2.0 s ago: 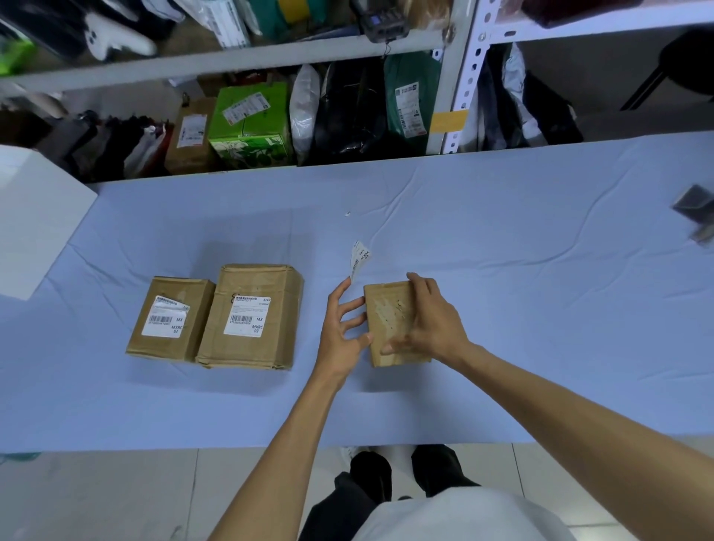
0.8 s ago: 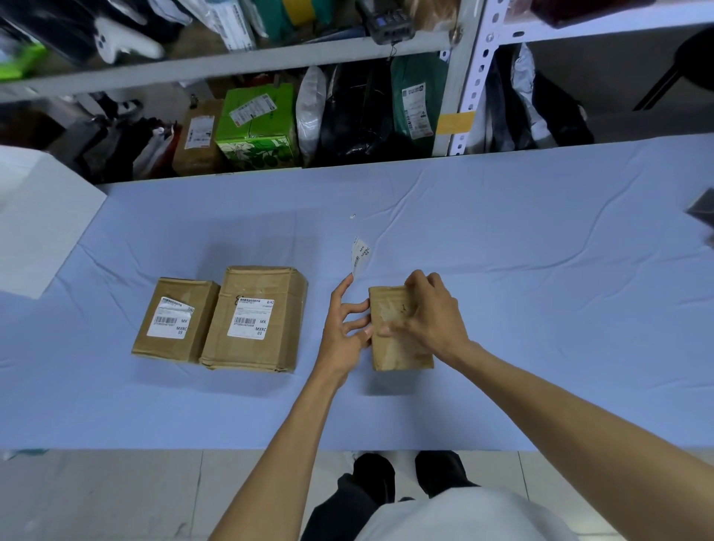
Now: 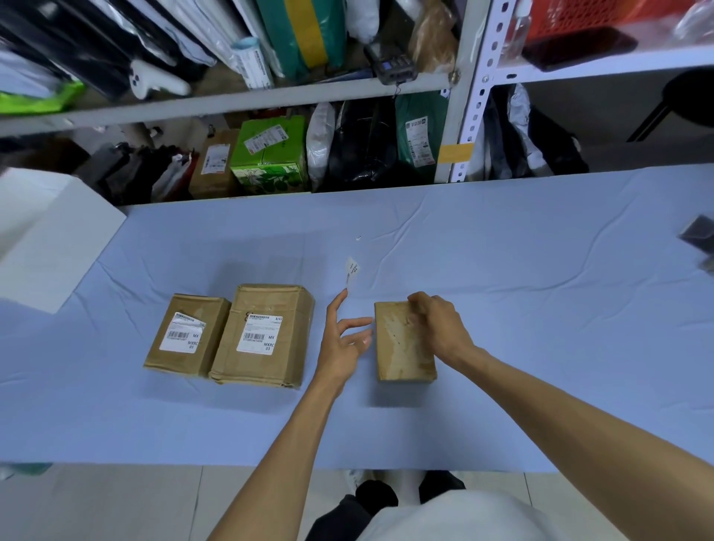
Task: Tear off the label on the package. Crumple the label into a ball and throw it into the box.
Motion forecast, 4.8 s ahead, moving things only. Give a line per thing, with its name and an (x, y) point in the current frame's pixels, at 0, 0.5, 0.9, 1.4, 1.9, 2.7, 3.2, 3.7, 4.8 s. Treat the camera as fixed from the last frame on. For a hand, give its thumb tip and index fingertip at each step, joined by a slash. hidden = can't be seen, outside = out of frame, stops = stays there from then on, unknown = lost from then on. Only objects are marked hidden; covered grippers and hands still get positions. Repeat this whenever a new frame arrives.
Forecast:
small white shipping label: (351, 269) (368, 283) (382, 298) (388, 296) (394, 298) (384, 285) (389, 276) (395, 260) (353, 263)
left hand: (368, 337)/(348, 291) (352, 289)/(345, 284) (367, 305)/(358, 290) (372, 300)/(371, 282) (382, 292)/(381, 297) (381, 279)/(380, 280) (390, 276)/(384, 270) (394, 259)/(396, 249) (351, 268)/(350, 262)
right hand: (419, 311)/(415, 309) (406, 289)/(405, 269) (422, 280)/(402, 272) (409, 301)/(400, 292) (407, 286)/(402, 275) (388, 284)/(386, 277) (396, 278)/(385, 272) (399, 252)/(392, 254) (352, 266)/(356, 262)

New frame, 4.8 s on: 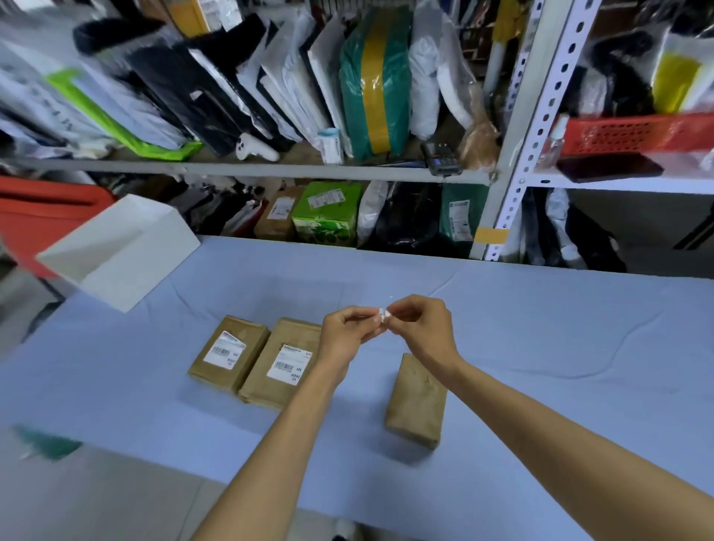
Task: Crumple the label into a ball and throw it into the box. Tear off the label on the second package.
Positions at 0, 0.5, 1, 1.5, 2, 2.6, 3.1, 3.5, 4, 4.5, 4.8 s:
small white shipping label: (384, 316) (230, 346) (70, 358) (43, 284) (49, 232) hidden hidden hidden hidden hidden hidden
large cardboard box: (286, 364) (286, 364) (286, 364) (286, 364) (286, 364) (286, 364) (286, 364) (286, 364) (286, 364) (286, 364) (310, 366)
white barcode shipping label: (289, 364) (289, 364) (289, 364) (289, 364) (289, 364) (289, 364) (289, 364) (289, 364) (289, 364) (289, 364) (308, 365)
left hand: (381, 320)/(381, 315) (231, 353)/(223, 352) (56, 371)/(63, 365) (7, 306)/(25, 303) (6, 254)/(14, 261) (37, 243)/(49, 247) (136, 251)/(147, 256) (253, 291)/(256, 293) (277, 326)/(283, 328) (271, 398)/(279, 370) (286, 404)/(278, 364)
right hand: (383, 318)/(386, 315) (232, 356)/(234, 347) (73, 365)/(69, 356) (48, 289)/(42, 282) (43, 240)/(43, 231) (49, 245)/(70, 226) (143, 248)/(168, 226) (275, 304)/(305, 281) (320, 337)/(349, 313) (285, 401)/(324, 365) (308, 409)/(332, 363)

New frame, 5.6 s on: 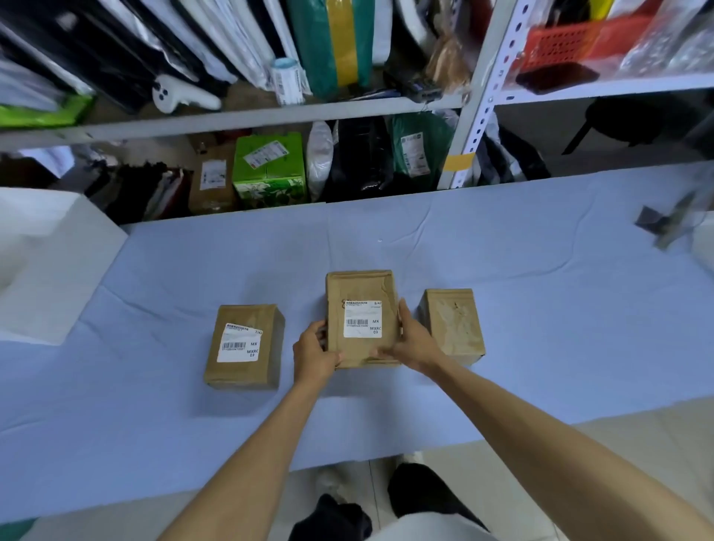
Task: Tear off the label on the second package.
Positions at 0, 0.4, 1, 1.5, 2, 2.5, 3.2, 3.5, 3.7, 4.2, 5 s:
left hand: (342, 360)/(328, 324) (341, 357)/(326, 310) (339, 352)/(319, 303) (342, 352)/(327, 304) (342, 355)/(330, 300) (341, 354)/(336, 303) (339, 310)/(335, 301) (340, 303)/(336, 301) (337, 302)/(335, 302) (344, 327)/(326, 294) (337, 328)/(327, 300)
right hand: (376, 357)/(401, 302) (376, 358)/(384, 291) (365, 353)/(383, 283) (372, 342)/(378, 290) (370, 345)/(383, 291) stops

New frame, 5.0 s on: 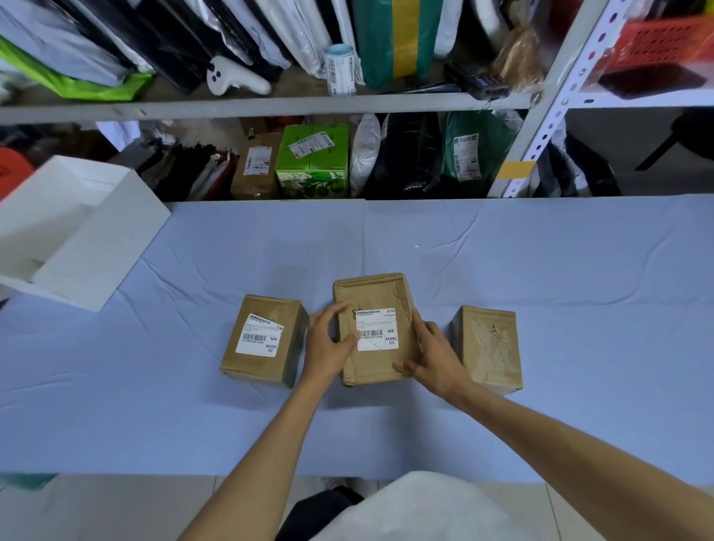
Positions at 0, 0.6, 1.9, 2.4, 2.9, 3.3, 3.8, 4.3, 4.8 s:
left hand: (360, 335)/(353, 304) (359, 323)/(358, 310) (366, 321)/(366, 321) (368, 319)/(366, 321) (367, 323)/(365, 326) (367, 320)/(367, 323) (369, 322)/(369, 325) (369, 323)/(368, 325) (365, 322)/(364, 318)
right hand: (394, 361)/(414, 305) (396, 363)/(412, 304) (393, 367)/(417, 308) (393, 368)/(418, 305) (388, 389)/(417, 307) stops

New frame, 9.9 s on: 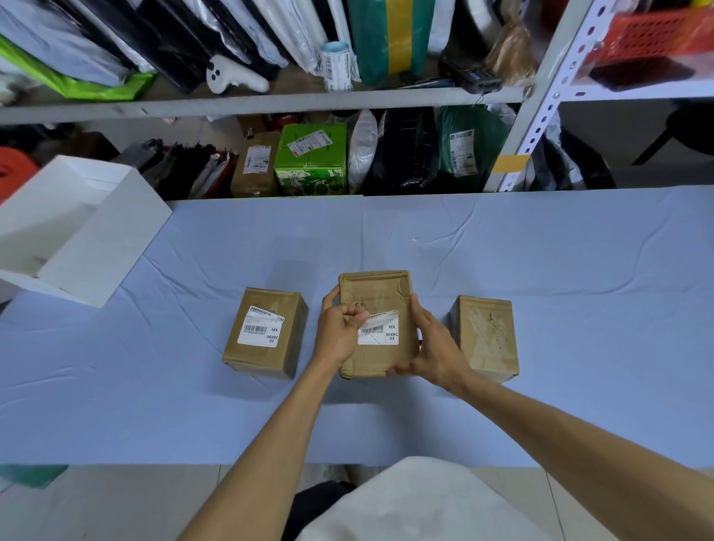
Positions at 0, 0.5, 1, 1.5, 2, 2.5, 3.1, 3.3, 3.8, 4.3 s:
white barcode shipping label: (378, 328) (378, 328) (378, 328) (379, 327) (381, 312) (374, 306) (370, 308) (367, 308) (326, 271) (331, 290)
left hand: (366, 312)/(368, 317) (363, 312)/(366, 315) (363, 310)/(365, 315) (363, 310)/(366, 315) (362, 304)/(365, 311) (353, 295)/(359, 293) (357, 307)/(346, 299) (351, 304)/(342, 299) (357, 327)/(332, 275) (357, 349)/(358, 322)

